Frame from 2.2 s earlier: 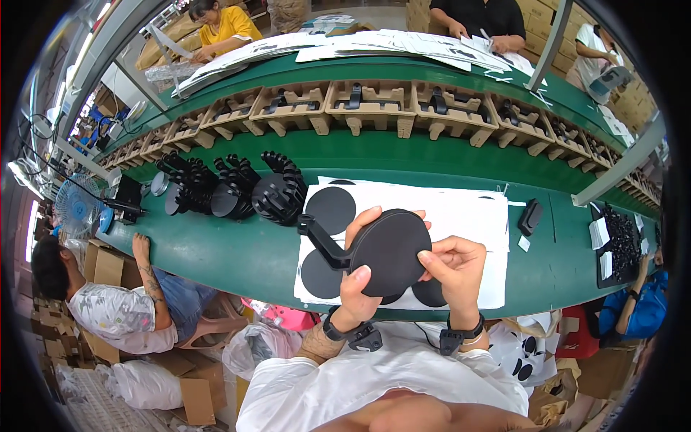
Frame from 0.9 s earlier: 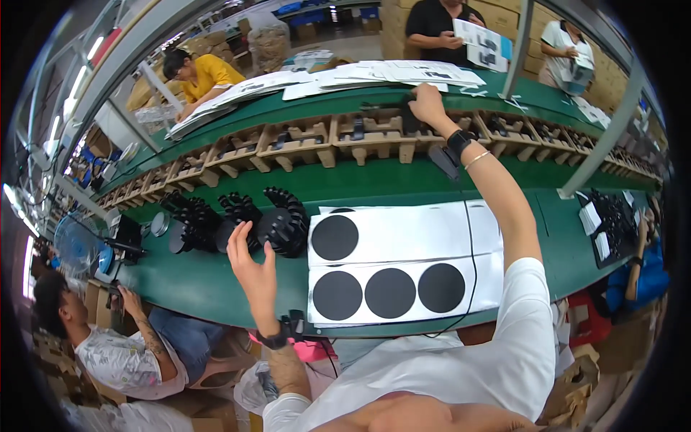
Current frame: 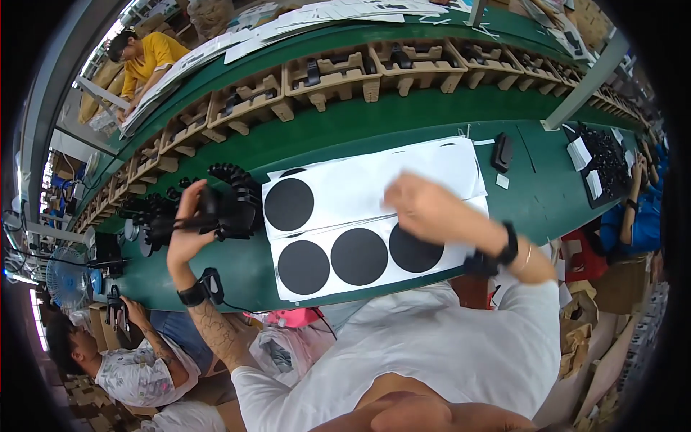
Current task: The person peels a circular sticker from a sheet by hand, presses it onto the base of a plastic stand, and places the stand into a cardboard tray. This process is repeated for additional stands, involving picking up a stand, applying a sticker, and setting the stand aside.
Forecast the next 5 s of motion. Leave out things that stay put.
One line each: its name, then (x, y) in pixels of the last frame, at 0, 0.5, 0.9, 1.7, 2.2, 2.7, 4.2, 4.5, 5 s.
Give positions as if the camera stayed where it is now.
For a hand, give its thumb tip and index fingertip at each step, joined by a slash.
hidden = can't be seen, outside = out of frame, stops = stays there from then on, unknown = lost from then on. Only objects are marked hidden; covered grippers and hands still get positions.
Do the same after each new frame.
black plastic stand with round base: (207, 216) (324, 253) (331, 251) (328, 262) (354, 249) (363, 262) (333, 238) (328, 234) (344, 51)
black circular sticker: (416, 248) (415, 248) (418, 249) (451, 256) (385, 278) (357, 284) (323, 246) (314, 243) hidden
left hand: (221, 232)/(206, 182) (338, 273)/(296, 223) (343, 267)/(304, 221) (336, 279)/(304, 232) (300, 288)/(332, 198) (304, 304)/(326, 202) (299, 252)/(306, 191) (290, 250)/(311, 194) (334, 246)/(314, 214)
right hand: (401, 216)/(386, 203) (409, 235)/(404, 227) (413, 236)/(408, 228) (457, 233)/(466, 228) (425, 257)/(436, 251) (412, 251)/(425, 248) (387, 221)/(412, 208) (364, 253)/(336, 249) (342, 40)/(346, 34)

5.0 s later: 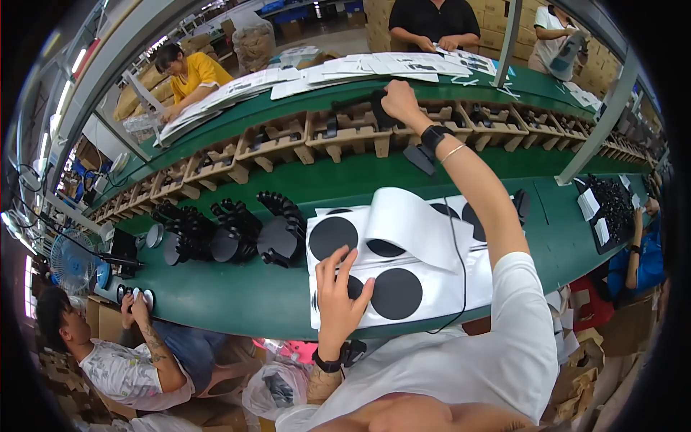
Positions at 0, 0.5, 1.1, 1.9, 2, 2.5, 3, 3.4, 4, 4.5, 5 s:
black plastic stand with round base: (381, 108) (385, 127) hidden hidden hidden hidden hidden hidden hidden hidden hidden
black plastic stand with round base: (279, 237) (279, 237) (279, 237) (279, 237) (279, 237) (309, 248) (389, 258) (391, 259) (396, 261) (394, 254) (371, 248)
black circular sticker: (333, 239) (333, 239) (358, 242) (440, 265) (468, 264) (530, 226) (428, 265) (397, 261) (403, 260) (398, 256) (371, 250)
white sticker backing sheet: (405, 224) (405, 224) (414, 272) (412, 265) (430, 261) (427, 244) stops
left hand: (373, 284)/(357, 253) (341, 277)/(326, 239) (371, 265)/(330, 213) (370, 270)/(350, 233) (361, 284)/(346, 248) (319, 269)/(310, 242) (305, 273)/(340, 235) unknown
right hand: (381, 98)/(384, 92) (381, 134)/(392, 125) (352, 225)/(344, 224) (455, 258)/(447, 251) (490, 252)/(486, 244) (549, 222)/(551, 211) (451, 262)/(458, 254) (432, 261)/(436, 256) (434, 262)/(443, 259) (406, 254)/(415, 246) (405, 279)/(390, 270)

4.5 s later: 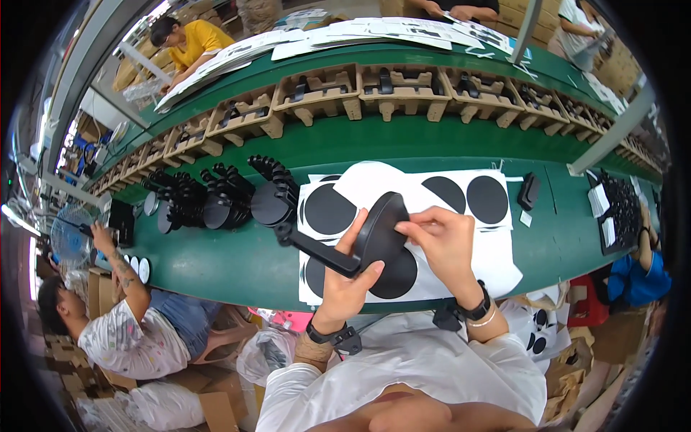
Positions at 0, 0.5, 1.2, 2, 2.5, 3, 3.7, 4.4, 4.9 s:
black plastic stand with round base: (376, 235) (357, 223) (366, 69) hidden hidden hidden hidden hidden hidden
black circular sticker: (385, 233) (360, 223) hidden hidden hidden hidden hidden hidden hidden
black circular sticker: (395, 275) (395, 275) (395, 275) (395, 275) (395, 275) (395, 275) (395, 275) (373, 281) (408, 296)
white sticker backing sheet: (434, 216) (434, 216) (434, 216) (464, 208) (617, 267) hidden hidden hidden hidden
left hand: (377, 265)/(350, 206) (338, 251)/(332, 198) (391, 260)/(386, 222) (395, 253)/(388, 210) (399, 247)/(391, 206) (384, 251)/(376, 214) (345, 248)/(345, 227) (345, 274)/(333, 252) (358, 273)/(343, 252)
right hand: (400, 227)/(411, 219) (396, 255)/(379, 245) (364, 55)/(367, 52) (439, 215)/(410, 191) (596, 280)/(601, 291) (514, 286)/(516, 287) (421, 267)/(423, 248) (379, 293)/(372, 261) (444, 278)/(436, 267)

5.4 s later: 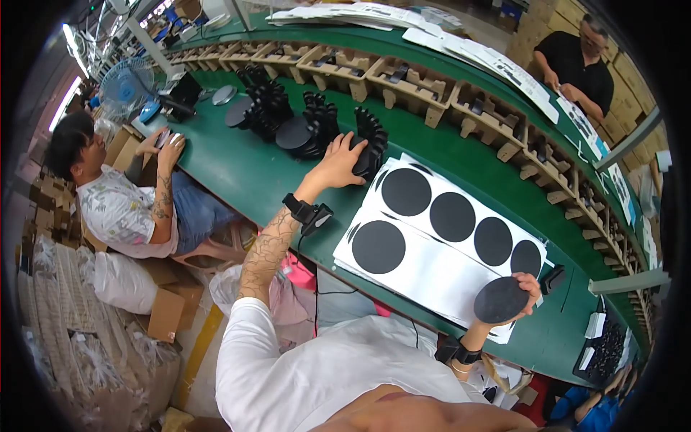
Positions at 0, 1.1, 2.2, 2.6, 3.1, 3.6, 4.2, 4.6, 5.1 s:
black plastic stand with round base: (354, 158) (431, 232) (434, 232) (416, 220) (466, 115) (473, 110) hidden hidden hidden
black circular sticker: (501, 300) (432, 241) (432, 238) (413, 223) (468, 118) hidden hidden hidden hidden
black circular sticker: (378, 246) (378, 246) (378, 246) (378, 246) (378, 246) (378, 246) (378, 246) (360, 238) (360, 239)
left hand: (361, 180)/(364, 142) (389, 212)/(418, 181) (428, 262)/(423, 193) (394, 217)/(409, 179) (434, 224)/(415, 174) unknown
right hand: (530, 309)/(524, 289) (460, 257)/(454, 252) (444, 238)/(455, 243) (444, 248)/(463, 229) (478, 121)/(486, 110) (474, 101)/(479, 102) (399, 218)/(395, 194) (372, 238)/(370, 212) (370, 238)/(368, 219)

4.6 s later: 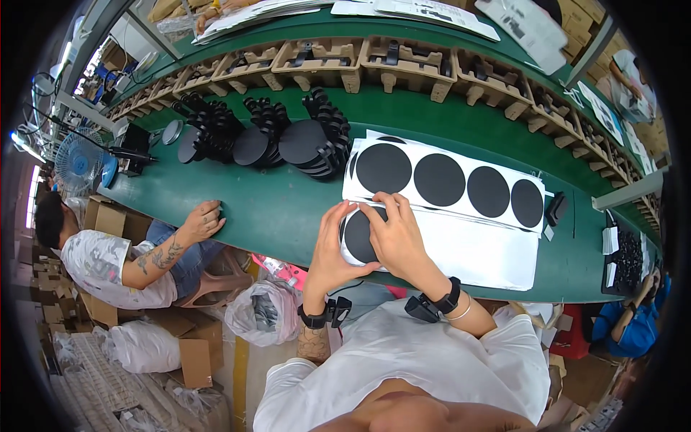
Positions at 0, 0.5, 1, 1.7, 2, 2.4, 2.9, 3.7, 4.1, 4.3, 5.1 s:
black plastic stand with round base: (303, 141) (303, 141) (303, 141) (312, 136) (264, 157) (388, 223) (394, 221) (404, 217) (395, 207) (423, 186) (418, 55)
black circular sticker: (364, 235) (365, 237) (446, 237) (444, 203) (443, 215) (405, 227) (411, 226) (415, 219) (407, 209) (435, 186) hidden
left hand: (378, 263)/(348, 201) (379, 263)/(346, 203) (349, 250)/(343, 197) (315, 156)/(308, 111) (224, 168)/(255, 122) (315, 226)/(369, 162) unknown
right hand: (375, 231)/(366, 205) (374, 232)/(367, 214) (453, 224)/(462, 214) (456, 220)/(467, 216) (465, 227)/(473, 222) (439, 234)/(442, 225) (445, 231)/(449, 222) (421, 215)/(432, 205) (416, 250)/(425, 227) (453, 208)/(459, 185) (416, 58)/(421, 59)

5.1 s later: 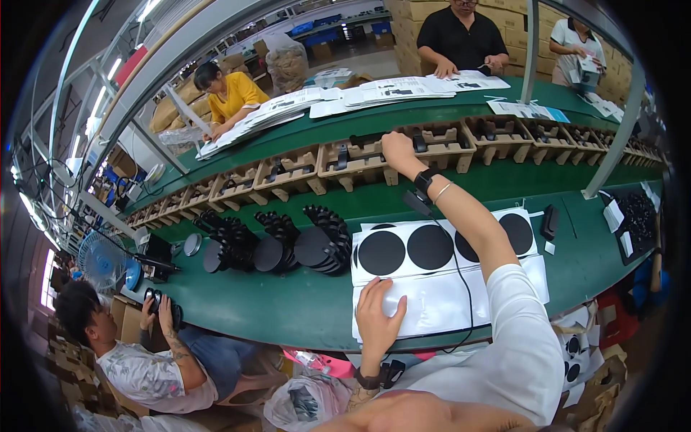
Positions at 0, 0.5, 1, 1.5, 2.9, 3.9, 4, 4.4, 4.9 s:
black plastic stand with round base: (312, 247) (312, 247) (312, 247) (312, 247) (312, 247) (312, 247) (318, 249) (314, 241) (308, 276)
black circular sticker: hidden hidden hidden (514, 274) (516, 287) (587, 287) (590, 294) (550, 264) (484, 288)
white sticker backing sheet: (448, 301) (448, 301) (497, 277) (619, 283) hidden hidden hidden hidden hidden
left hand: (404, 299)/(392, 284) (401, 298)/(391, 285) (400, 287)/(399, 277) (389, 285)/(391, 279) (388, 291)/(385, 286) (328, 267)/(312, 247) (327, 261)/(312, 233) (329, 255)/(314, 222) (275, 287)/(282, 252)
right hand: (386, 150)/(390, 148) (398, 190)/(396, 168) (484, 331)/(497, 286) (592, 292)/(597, 297) (507, 298)/(505, 270) (603, 272)/(596, 272) (604, 276)/(596, 276) (569, 273)/(572, 272) (503, 290)/(509, 286)

